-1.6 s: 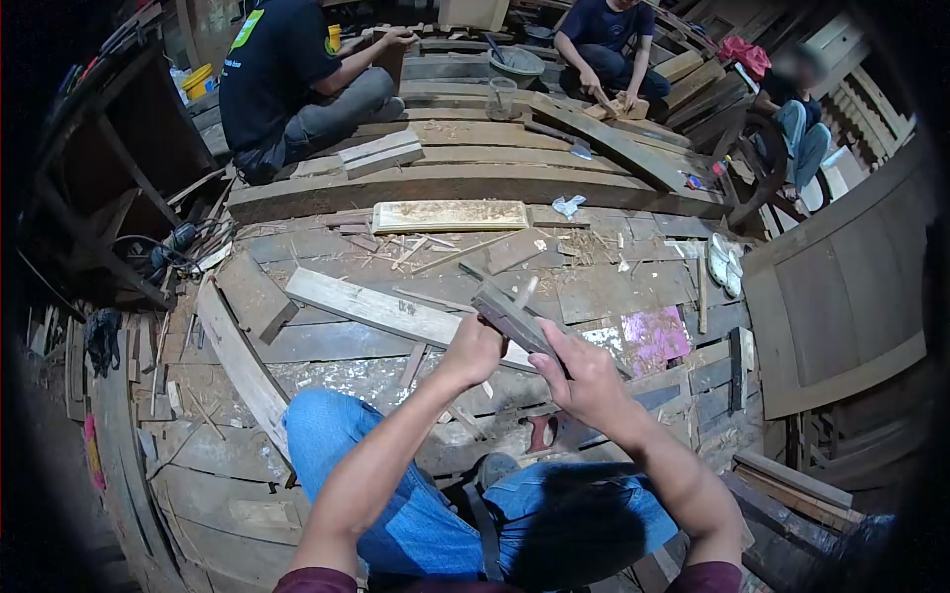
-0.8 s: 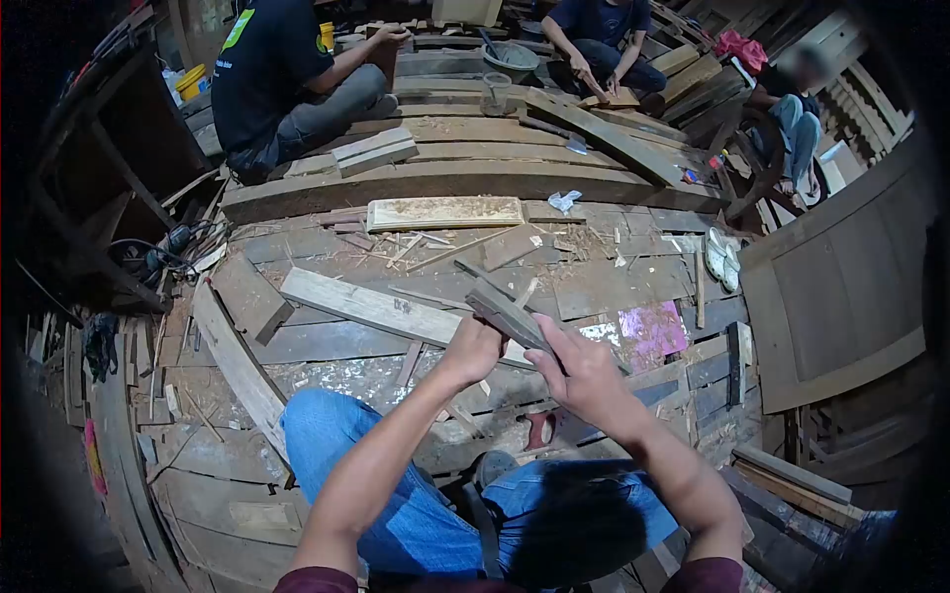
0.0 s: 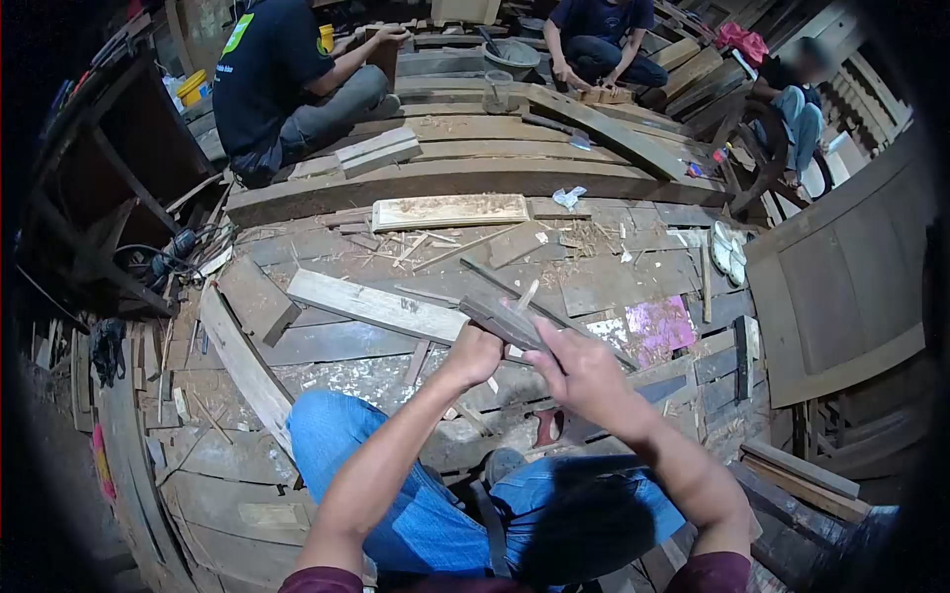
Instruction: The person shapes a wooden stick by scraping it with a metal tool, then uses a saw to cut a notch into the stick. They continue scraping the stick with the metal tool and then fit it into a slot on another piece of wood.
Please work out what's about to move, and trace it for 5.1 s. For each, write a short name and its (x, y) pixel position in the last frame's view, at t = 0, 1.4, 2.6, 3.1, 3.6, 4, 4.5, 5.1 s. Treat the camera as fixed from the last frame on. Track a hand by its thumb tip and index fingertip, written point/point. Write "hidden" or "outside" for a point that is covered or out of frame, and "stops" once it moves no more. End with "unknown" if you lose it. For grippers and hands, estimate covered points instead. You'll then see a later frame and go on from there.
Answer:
thin pale wooden stick: (517, 311) (511, 323) (480, 370) (480, 368) (486, 350) (509, 349) (524, 351) (540, 328)
long dark rasp-like scraping tool: (527, 337) (540, 318) (577, 322) (573, 321) (568, 331) (575, 333) (587, 331) (642, 291)
left hand: (506, 301)/(509, 338) (502, 311)/(513, 332) (458, 276)/(480, 333) (461, 271)/(476, 330) (492, 289)/(489, 338) (527, 328)/(518, 353) (531, 330)/(525, 369) (532, 332)/(524, 355)
right hand: (535, 354)/(538, 322) (536, 342)/(545, 304) (542, 339)/(570, 312) (544, 340)/(571, 314) (543, 341)/(561, 314) (547, 338)/(559, 307) (557, 334)/(562, 316) (612, 287)/(613, 280)

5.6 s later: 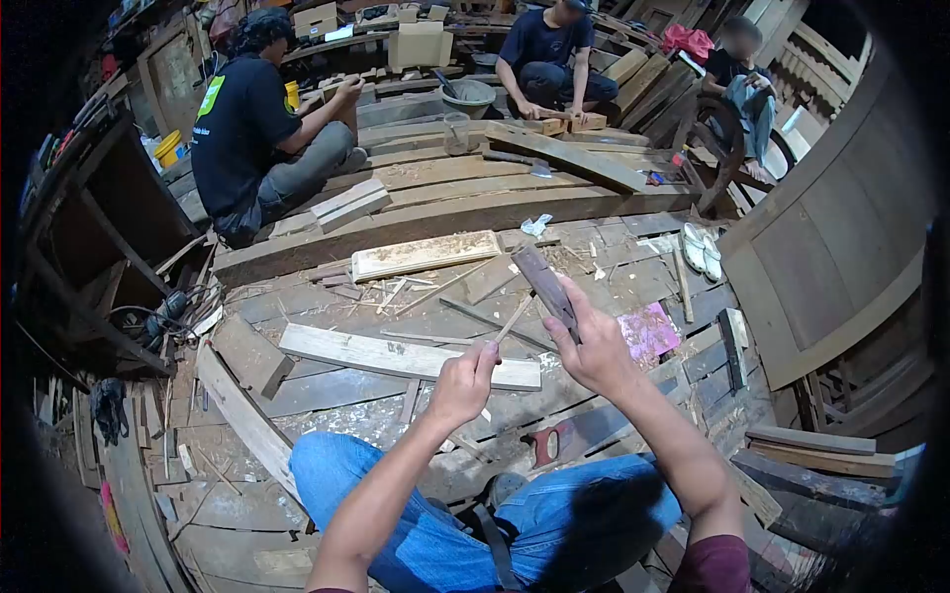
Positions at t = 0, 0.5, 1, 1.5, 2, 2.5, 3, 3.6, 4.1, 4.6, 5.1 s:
thin pale wooden stick: (497, 339) (496, 343) (497, 339) (503, 339) (503, 336) (500, 346) (502, 346) (508, 342) (500, 342) (476, 347) (511, 322)
long dark rasp-like scraping tool: (566, 314) (558, 315) (531, 341) (557, 312) (525, 348) (556, 305) (540, 332) (543, 339) (561, 322) (551, 338) (579, 290)
left hand: (492, 344)/(494, 359) (494, 350)/(489, 359) (498, 349)/(491, 353) (499, 349)/(492, 358) (497, 353)/(492, 354) (505, 351)/(494, 356) (500, 353)/(493, 358) (505, 351)/(496, 366) (519, 349)/(495, 364) (480, 361)/(466, 359) (517, 334)/(509, 335)
right hand: (549, 323)/(564, 273) (546, 326)/(548, 274) (528, 356)/(500, 316) (538, 334)/(524, 286) (516, 364)/(495, 326) (542, 327)/(529, 281) (533, 349)/(513, 308) (534, 347)/(513, 302) (551, 337)/(532, 289) (546, 354)/(516, 315) (566, 311)/(553, 259)

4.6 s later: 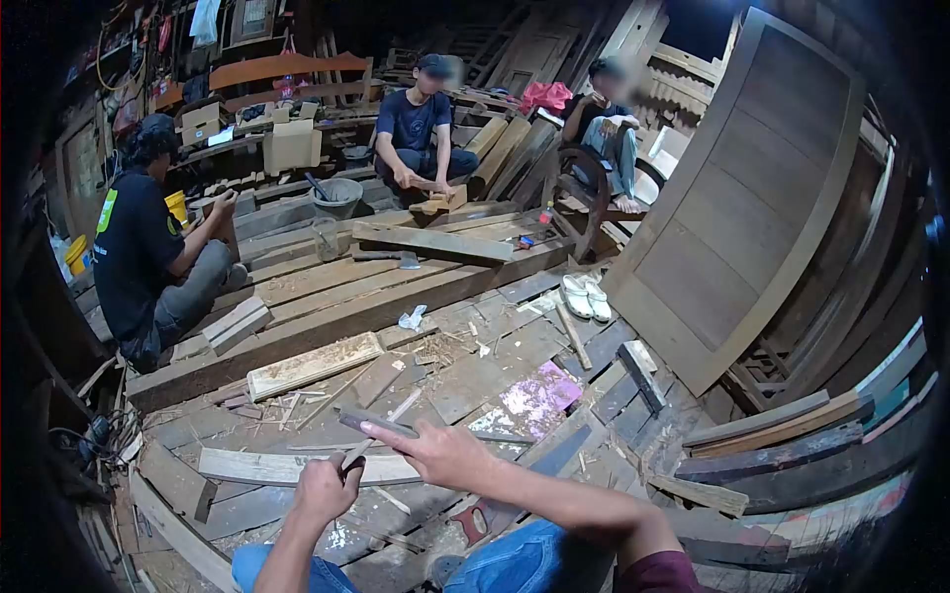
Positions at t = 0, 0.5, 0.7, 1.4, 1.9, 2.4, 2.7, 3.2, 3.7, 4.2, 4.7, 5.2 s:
thin pale wooden stick: (353, 455) (374, 430) (371, 453) (379, 460) (370, 465) (347, 450) (345, 451) (359, 456) (355, 461) (353, 451) (348, 450) (334, 438)
long dark rasp-like scraping tool: (408, 439) (415, 395) (401, 418) (404, 431) (399, 442) (375, 428) (377, 430) (388, 432) (381, 453) (393, 425) (377, 435) (370, 524)
left hand: (359, 468)/(349, 467) (381, 440)/(377, 441) (373, 461)/(368, 460) (381, 471)/(373, 478) (374, 475)/(367, 479) (362, 460)/(351, 474) (359, 464)/(348, 480) (371, 466)/(360, 475) (363, 467)/(356, 475) (358, 459)/(355, 462) (348, 463)/(342, 467) (333, 456)/(320, 453)
right hand: (411, 453)/(368, 427) (413, 414)/(380, 375) (406, 436)/(367, 400) (407, 448)/(376, 412) (396, 460)/(371, 419) (365, 444)/(336, 406) (369, 445)/(336, 410) (379, 448)/(351, 414) (379, 458)/(352, 426) (389, 435)/(364, 402) (379, 448)/(353, 416) (364, 536)/(322, 478)

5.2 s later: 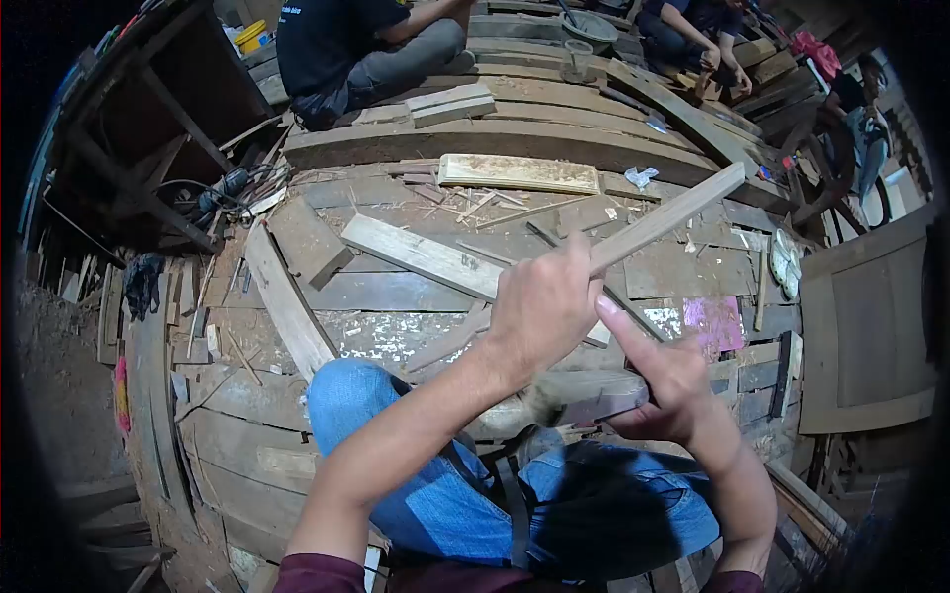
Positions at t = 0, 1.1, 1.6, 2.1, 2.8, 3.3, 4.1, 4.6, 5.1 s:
thin pale wooden stick: (603, 256) (443, 210) (443, 190) (431, 202) (467, 228) (464, 235) hidden hidden hidden
long dark rasp-like scraping tool: (623, 394) (445, 280) (477, 271) (516, 258) (590, 221) (624, 274) hidden hidden hidden
left hand: (589, 277)/(571, 266) (447, 223)/(433, 225) (447, 211)/(445, 209) (432, 214)/(423, 218) (478, 237)/(469, 246) (477, 238)/(470, 239) (609, 140)/(614, 143) (620, 135)/(620, 134) (627, 130)/(619, 123)
right hand: (589, 402)/(601, 305) (433, 311)/(421, 230) (459, 284)/(462, 239) (489, 265)/(501, 243) (552, 233)/(558, 200) (600, 285)/(603, 266) (685, 301)/(688, 293) (676, 254)/(678, 248) (659, 216)/(661, 211)

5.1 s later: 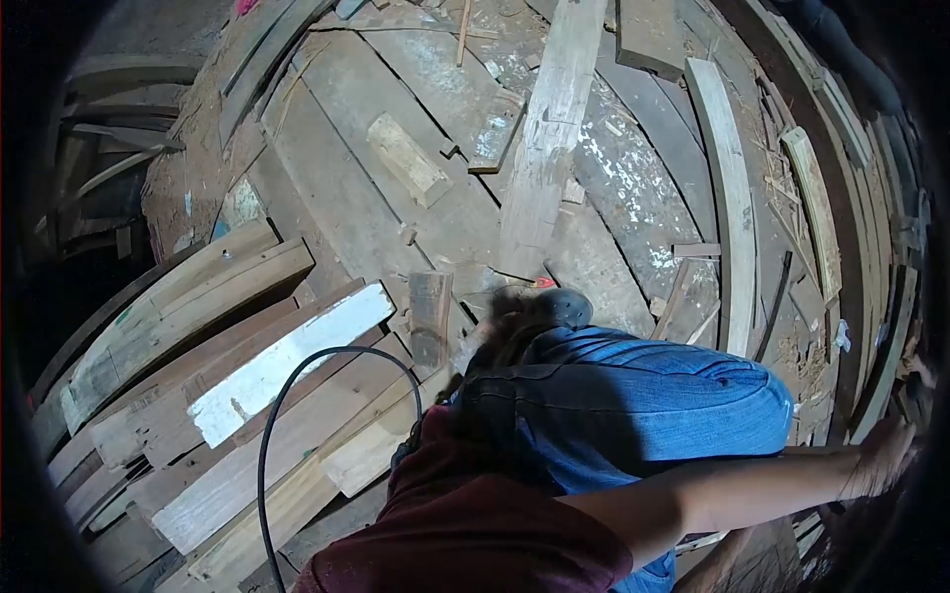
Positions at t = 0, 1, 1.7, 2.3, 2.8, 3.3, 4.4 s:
thin pale wooden stick: hidden hidden hidden (866, 385) (842, 410) (826, 396) hidden
long dark rasp-like scraping tool: hidden (657, 438) (758, 463) (849, 474) (849, 460) (852, 451) (835, 452)
right hand: (853, 417)/(853, 413) (640, 424)/(672, 411) (742, 452)/(763, 441) (851, 471)/(864, 459) (846, 451)/(877, 441) (851, 438)/(881, 429) (834, 442)/(862, 420)

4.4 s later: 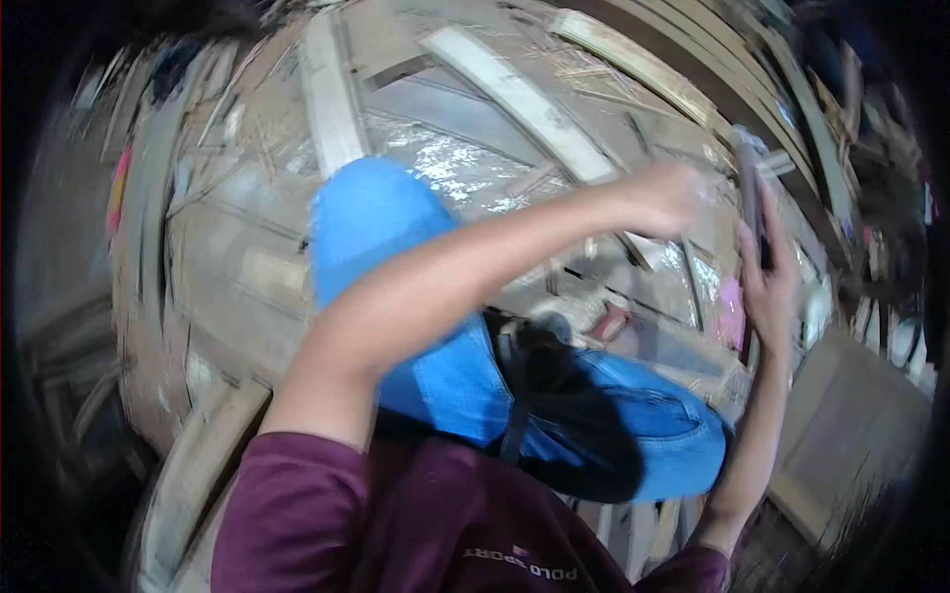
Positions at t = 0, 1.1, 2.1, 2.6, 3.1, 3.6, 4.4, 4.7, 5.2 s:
thin pale wooden stick: hidden (698, 210) (666, 228) (668, 228) (673, 215) (666, 198) (671, 203) (666, 196) (665, 192)
long dark rasp-like scraping tool: (757, 237) (766, 246) (748, 247) (756, 253) (770, 240) (757, 207) (757, 190) (748, 185) (745, 198)
left hand: (702, 209)/(714, 182) (719, 223)/(706, 212) (679, 245)/(671, 241) (695, 243)/(682, 226) (687, 196)/(685, 219) (677, 174)/(676, 209) (685, 178)/(686, 213) (680, 169)/(684, 208) (678, 171)/(680, 207)
right hand: (746, 229)/(760, 181) (753, 237)/(771, 191) (739, 249)/(755, 202) (746, 255)/(792, 215) (751, 250)/(792, 202) (747, 251)/(771, 223) (758, 247)/(773, 234) (756, 251)/(768, 243) (759, 268)/(763, 259)

